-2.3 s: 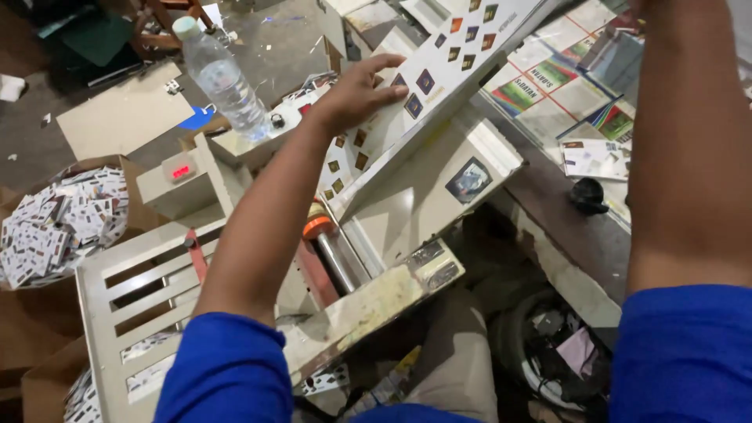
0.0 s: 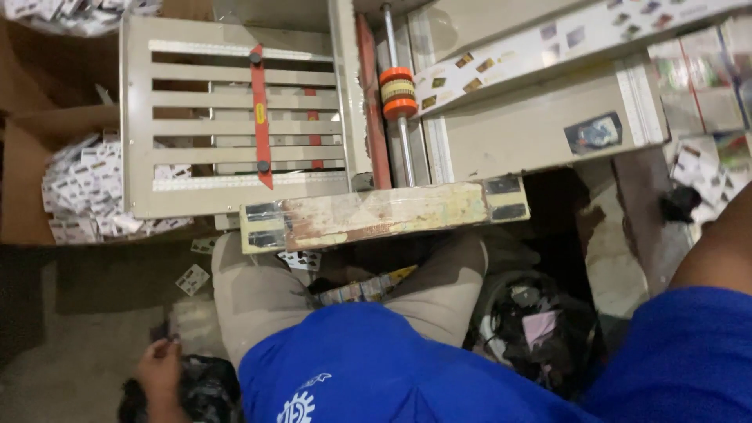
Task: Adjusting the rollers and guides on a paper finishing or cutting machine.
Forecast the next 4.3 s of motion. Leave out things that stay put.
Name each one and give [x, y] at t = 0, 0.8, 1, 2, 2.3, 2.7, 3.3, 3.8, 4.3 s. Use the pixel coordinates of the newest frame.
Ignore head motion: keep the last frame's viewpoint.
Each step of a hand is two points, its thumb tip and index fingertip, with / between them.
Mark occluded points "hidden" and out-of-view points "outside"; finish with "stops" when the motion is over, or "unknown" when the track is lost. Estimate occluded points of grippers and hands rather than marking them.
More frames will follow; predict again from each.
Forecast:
black cloth: [679, 203] [692, 181] [633, 136] [409, 82] [409, 82] [410, 82] [410, 83] [411, 83] [413, 71]

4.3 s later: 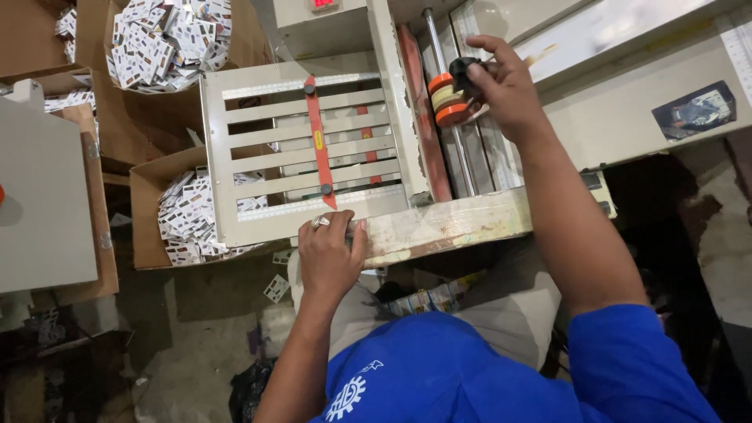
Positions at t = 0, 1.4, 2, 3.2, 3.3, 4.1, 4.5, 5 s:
left hand: [359, 224]/[349, 215] [360, 225]/[351, 214] [363, 225]/[353, 214] [365, 208]/[355, 207] [365, 207]/[356, 207] [361, 217]/[350, 207] [367, 219]/[356, 208] [406, 94]/[382, 52]
right hand: [472, 75]/[468, 44] [467, 97]/[459, 80] [470, 94]/[459, 76] [468, 72]/[466, 70] [469, 72]/[465, 68] [467, 79]/[458, 69] [468, 73]/[465, 60] [467, 91]/[456, 70]

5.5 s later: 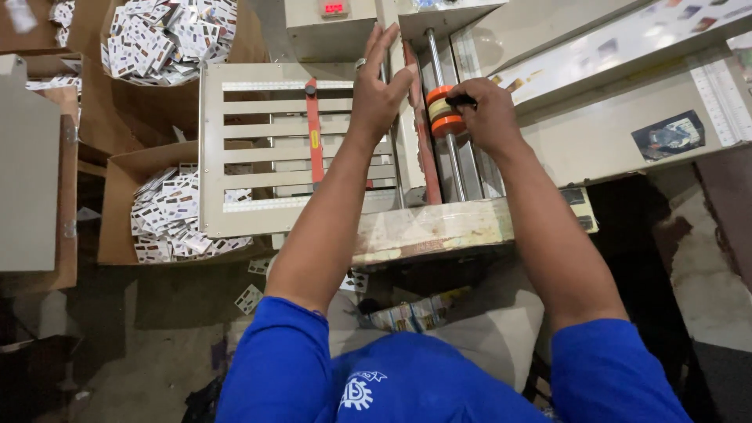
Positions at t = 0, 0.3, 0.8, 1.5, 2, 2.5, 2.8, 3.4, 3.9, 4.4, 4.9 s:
black cloth: [462, 100] [460, 101] [461, 99] [468, 86] [473, 79] [459, 97] [458, 96] [461, 88] [458, 99] [460, 96] [454, 90]
left hand: [409, 74]/[399, 28] [410, 72]/[399, 27] [410, 70]/[414, 35] [409, 73]/[412, 37] [408, 70]/[413, 36] [409, 71]/[413, 38] [408, 69]/[412, 40] [405, 66]/[404, 51] [405, 69]/[406, 44] [404, 67]/[402, 56] [404, 65]/[406, 35]
right hand: [463, 110]/[453, 96] [464, 110]/[453, 98] [464, 110]/[452, 96] [463, 102]/[455, 76] [468, 90]/[463, 68] [458, 103]/[456, 89] [456, 102]/[455, 88] [466, 90]/[461, 85] [456, 104]/[452, 91] [458, 99]/[454, 87] [451, 100]/[447, 85]

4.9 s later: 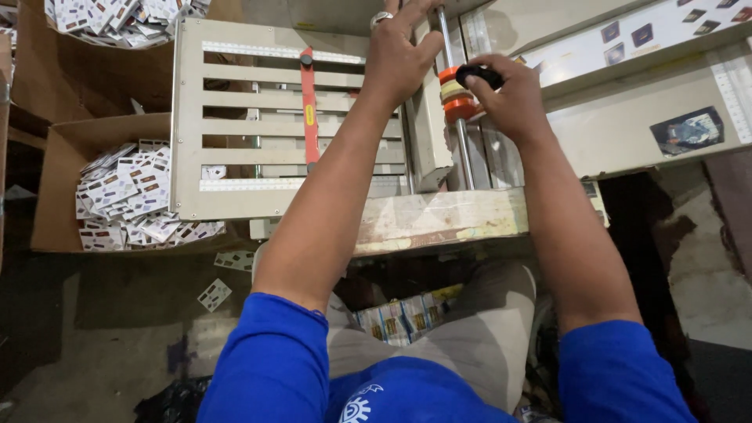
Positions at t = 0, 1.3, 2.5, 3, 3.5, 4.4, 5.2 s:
black cloth: [478, 75] [486, 45] [477, 62] [479, 67] [495, 57] [477, 85] [477, 84]
left hand: [434, 38]/[440, 4] [471, 59]/[473, 51] [475, 45]/[472, 44] [470, 49]/[481, 36] [478, 50]/[488, 39] [440, 25]/[431, 29] [440, 35]/[439, 37]
right hand: [473, 87]/[471, 69] [518, 46]/[527, 35] [481, 73]/[485, 44] [485, 74]/[485, 47] [495, 67]/[503, 42] [480, 95]/[469, 75] [478, 93]/[472, 75]

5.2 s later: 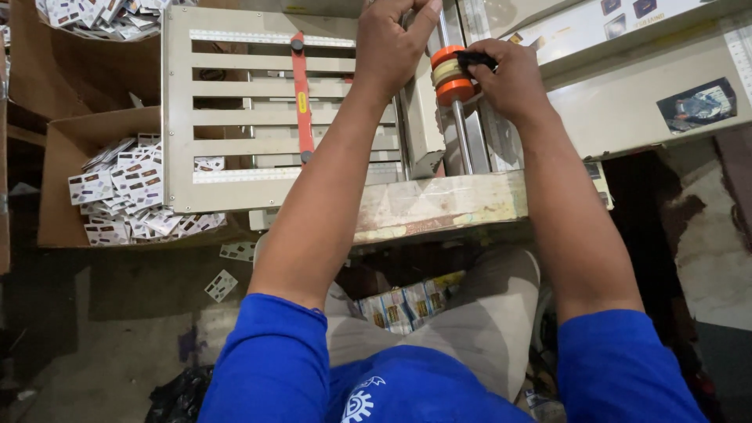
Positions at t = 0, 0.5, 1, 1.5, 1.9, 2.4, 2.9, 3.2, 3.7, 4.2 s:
black cloth: [476, 61] [474, 61] [474, 60] [475, 60] [475, 59] [475, 60] [476, 59] [478, 59] outside hidden
left hand: [434, 7]/[433, 10] [430, 7]/[423, 21] [430, 8]/[420, 22] [430, 10]/[420, 23] [432, 7]/[422, 20] [431, 7]/[418, 25] [433, 6]/[420, 22] [432, 9]/[422, 19] [391, 21]/[391, 9] [387, 27]/[381, 13]
right hand: [477, 71]/[470, 51] [476, 70]/[469, 52] [475, 70]/[469, 52] [476, 70]/[470, 51] [477, 70]/[469, 52] [476, 71]/[470, 53] [478, 70]/[472, 51] [480, 71]/[474, 51] outside unknown

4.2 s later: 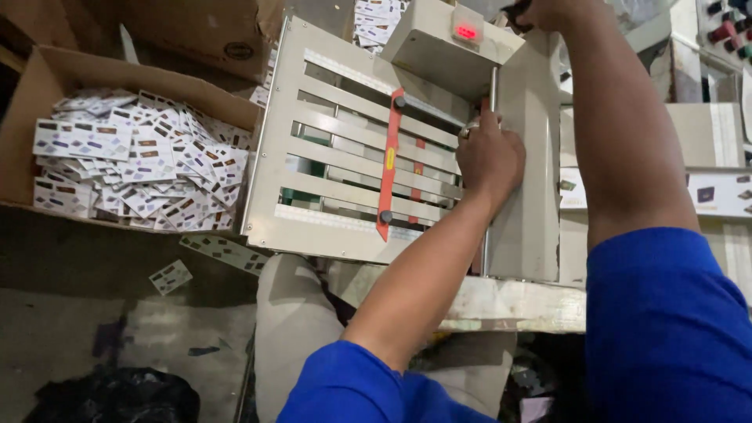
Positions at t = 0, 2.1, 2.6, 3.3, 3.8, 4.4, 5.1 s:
black cloth: hidden hidden [639, 147] [593, 194] stops
left hand: [505, 136]/[499, 119] [502, 130]/[501, 118] [525, 131]/[523, 115] [585, 130]/[581, 118] [611, 154]/[619, 145] stops

